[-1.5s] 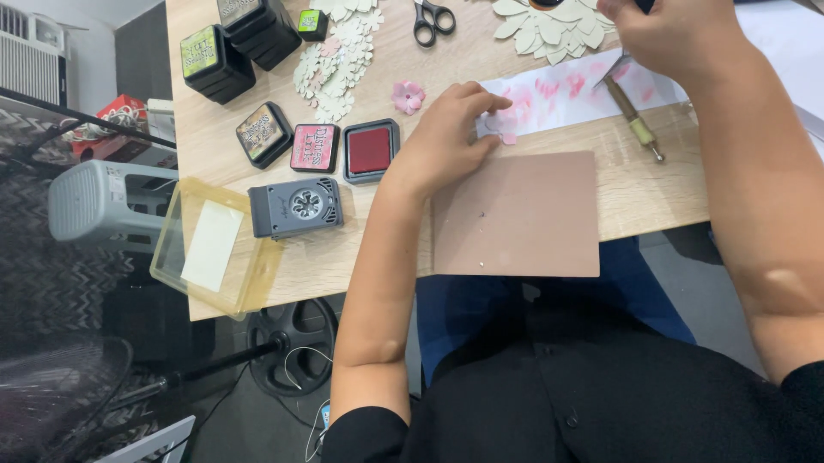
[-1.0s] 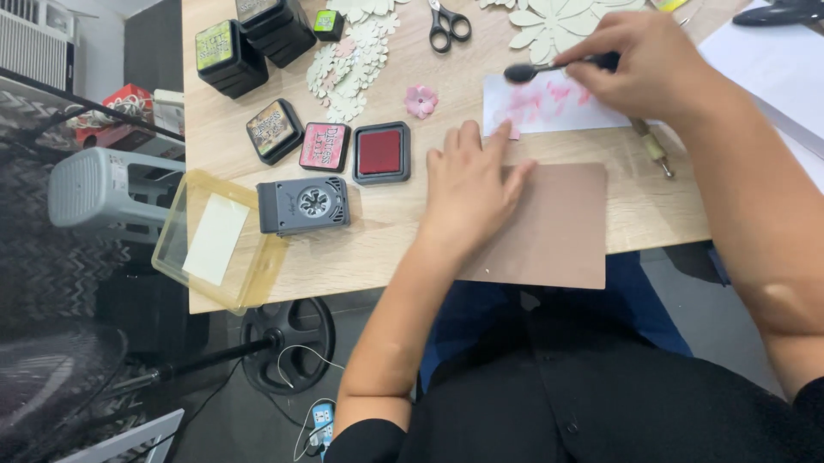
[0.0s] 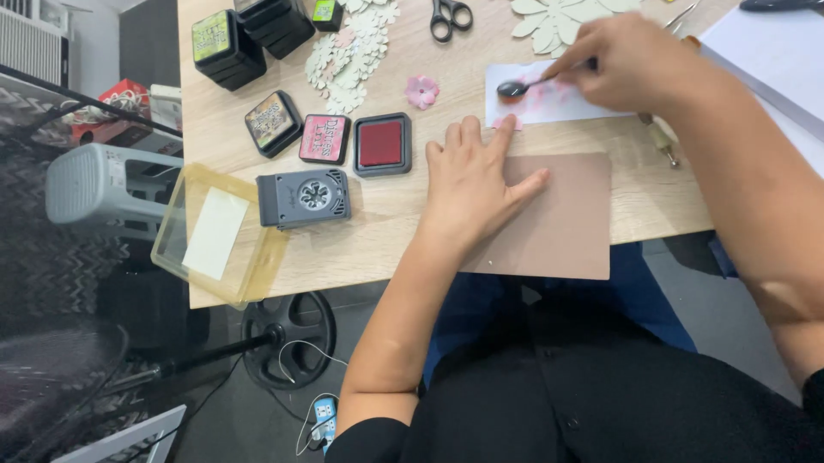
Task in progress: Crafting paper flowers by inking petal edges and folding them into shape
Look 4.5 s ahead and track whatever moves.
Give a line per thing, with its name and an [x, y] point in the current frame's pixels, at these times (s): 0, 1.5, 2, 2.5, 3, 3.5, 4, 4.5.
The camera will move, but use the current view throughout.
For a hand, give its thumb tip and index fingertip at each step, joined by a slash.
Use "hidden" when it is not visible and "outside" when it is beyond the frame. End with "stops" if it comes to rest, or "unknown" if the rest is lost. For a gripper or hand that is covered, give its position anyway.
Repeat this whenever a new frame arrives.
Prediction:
large black oval blending brush: [556, 75] [555, 63] [447, 80] [461, 58] [551, 70] [555, 60] [534, 73] [545, 75]
right hand: [559, 74]/[541, 77] [563, 62]/[542, 65] [449, 81]/[434, 77] [468, 63]/[453, 59] [563, 64]/[539, 70] [554, 65]/[536, 69] [547, 64]/[528, 75] [556, 69]/[535, 78]

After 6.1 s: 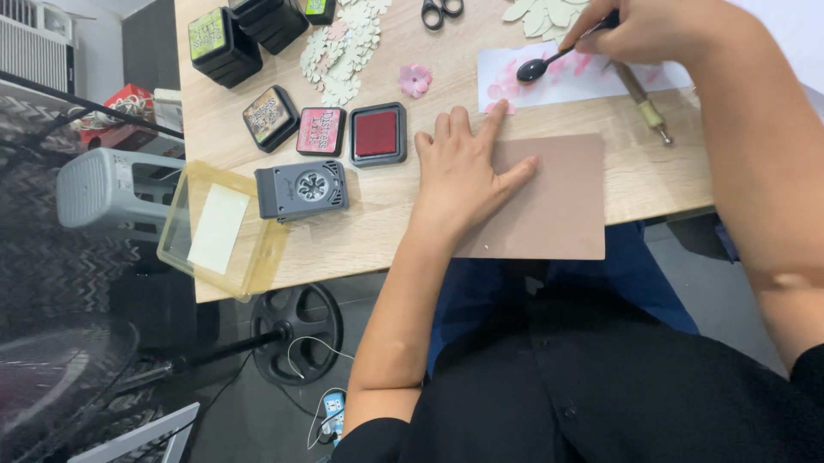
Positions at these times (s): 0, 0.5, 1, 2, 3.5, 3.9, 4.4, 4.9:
large black oval blending brush: [573, 46] outside [466, 14] hidden [551, 79] [554, 77] [579, 49] [581, 43]
left hand: [533, 159]/[500, 102] [506, 123]/[497, 107] [492, 107]/[487, 95] [498, 102]/[495, 86] [526, 141]/[500, 115] [525, 145]/[500, 111] [490, 118]/[492, 103] [505, 118]/[488, 84]
right hand: [581, 47]/[559, 59] outside/[573, 13] [482, 52]/[469, 50] unknown

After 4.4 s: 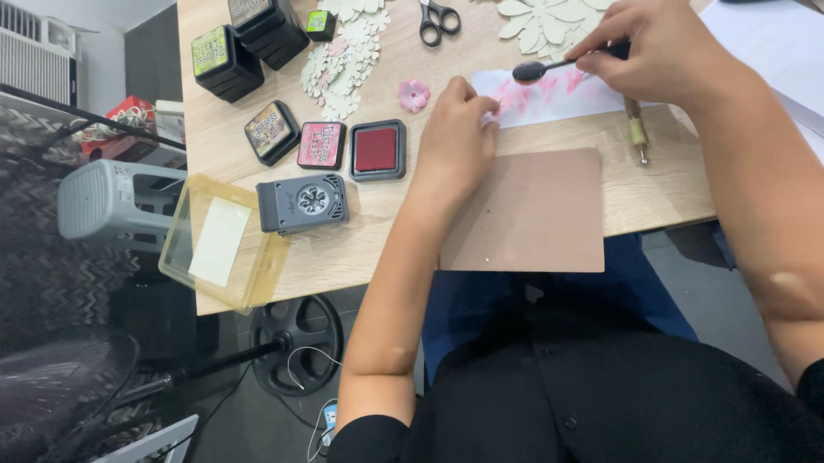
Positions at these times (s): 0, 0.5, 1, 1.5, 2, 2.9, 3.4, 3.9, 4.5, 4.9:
large black oval blending brush: [579, 59] [582, 54] [567, 72] [605, 11] [596, 24] [583, 22] [574, 35] [410, 91] [444, 17] [562, 6]
pink paper flower: [503, 103] [497, 104] [506, 100] [504, 99] [518, 95] [497, 60] [501, 61] [502, 59] [503, 57] [486, 50]
left hand: [492, 127]/[495, 112] [508, 127]/[491, 93] [507, 127]/[497, 114] [496, 121]/[478, 99] [515, 109]/[504, 72] [499, 65]/[490, 28] [501, 68]/[491, 32] [462, 46]/[474, 38] [512, 59]/[500, 47] [495, 52]/[477, 27]
right hand: [584, 57]/[569, 54] [584, 59]/[571, 55] [571, 73]/[558, 72] [613, 11]/[608, 10] [596, 25]/[588, 19] [589, 28]/[575, 20] [581, 31]/[568, 23] [423, 90]/[404, 96] [469, 23]/[438, 23] [555, 9]/[558, 7]

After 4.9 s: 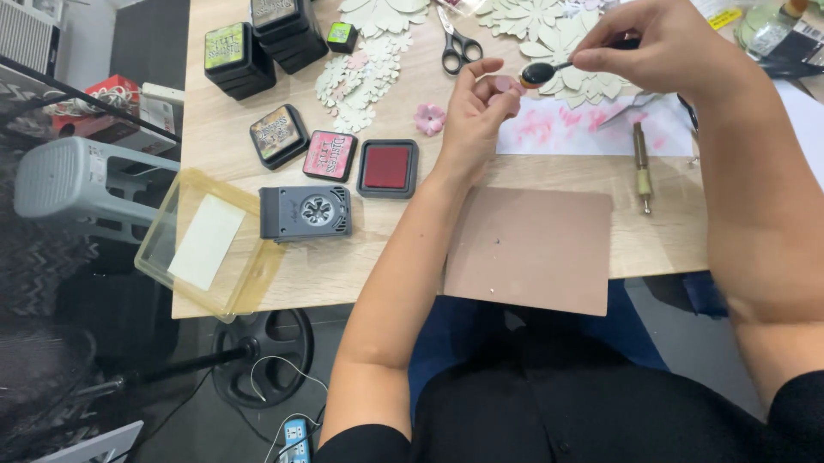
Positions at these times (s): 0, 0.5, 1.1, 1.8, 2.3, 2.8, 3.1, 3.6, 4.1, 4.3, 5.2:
large black oval blending brush: [586, 58] [580, 61] [582, 58] [580, 59] [600, 43] [691, 172] stops
pink paper flower: [507, 87] [511, 88] [510, 87] [510, 86] [513, 87] [518, 100] [513, 100] [527, 102] [540, 104] [536, 103] [527, 93]
small black blending brush: [689, 111] [689, 111] [689, 111] [689, 111] [689, 111] [689, 111] [696, 134] [484, 139] [401, 157] [398, 159] [598, 64]
left hand: [517, 91]/[500, 65] [519, 91]/[504, 63] [516, 85]/[501, 63] [515, 87]/[501, 62] [518, 90]/[502, 64] [525, 103]/[508, 75] [528, 99]/[506, 77] [542, 108]/[531, 79] [549, 103]/[530, 82] [546, 102]/[526, 82] [532, 89]/[513, 61]
right hand: [579, 60]/[582, 58] [572, 57]/[575, 60] [576, 57]/[578, 60] [576, 57]/[575, 63] [601, 38]/[599, 48] [689, 182]/[675, 168] [706, 150]/[722, 143] [572, 135]/[519, 110] [456, 124]/[463, 128] [458, 133]/[469, 139] [598, 75]/[596, 71]

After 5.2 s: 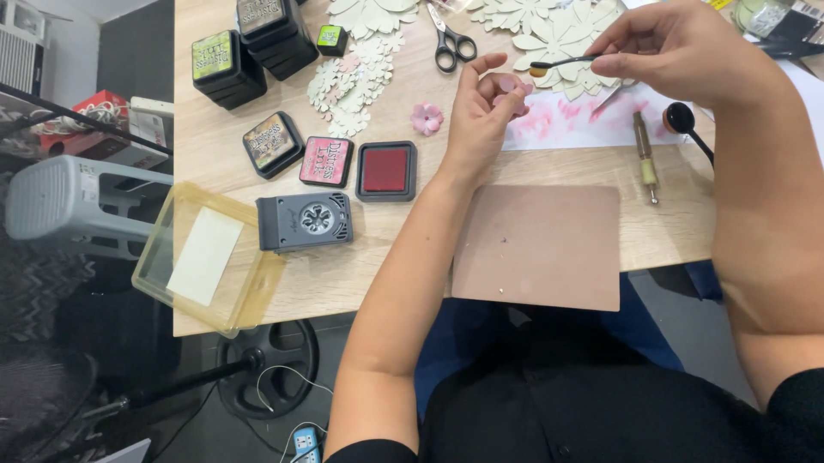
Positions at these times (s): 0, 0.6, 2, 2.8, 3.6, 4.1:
pink paper flower: [519, 90] [518, 89] [516, 84] [513, 84] [505, 89] [509, 133]
small black blending brush: [592, 58] [593, 57] [572, 72] [561, 67] [599, 64] [678, 62]
left hand: [524, 86]/[504, 58] [526, 88]/[507, 59] [521, 83]/[510, 56] [525, 87]/[508, 56] [511, 78]/[510, 70] [511, 125]/[516, 118]
right hand: [591, 68]/[589, 64] [589, 69]/[587, 61] [585, 75]/[584, 58] [584, 68]/[579, 58] [619, 58]/[605, 51] unknown

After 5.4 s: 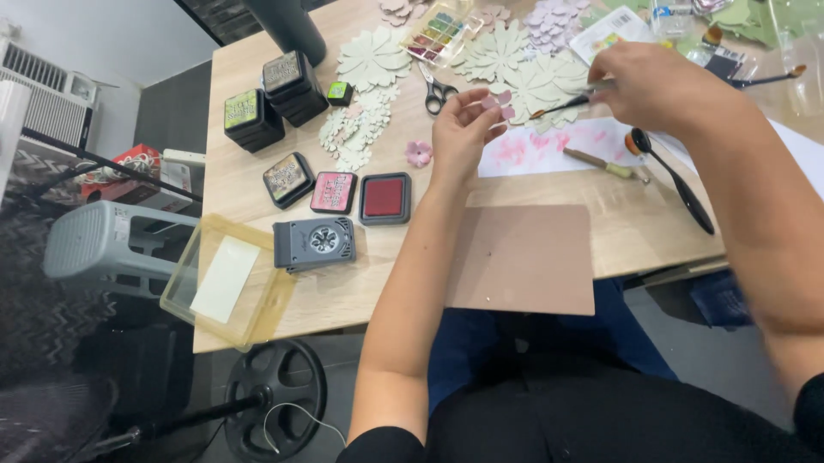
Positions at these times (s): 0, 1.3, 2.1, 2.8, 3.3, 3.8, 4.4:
pink paper flower: [498, 105] [499, 117] [508, 124] [499, 113] [511, 121] [511, 121] [513, 135]
metal tweezers: [600, 86] [541, 111] [528, 98] hidden hidden hidden [539, 106]
left hand: [496, 109]/[488, 92] [491, 113]/[475, 93] [508, 127]/[502, 95] [510, 113]/[508, 123] [515, 118]/[510, 130] [520, 119]/[513, 132] [526, 134]/[517, 150]
right hand: [597, 95]/[594, 85] [533, 72]/[556, 128] [511, 118]/[517, 118] [516, 100]/[531, 128] [512, 105]/[538, 141] [516, 107]/[534, 137] [516, 130]/[524, 127]

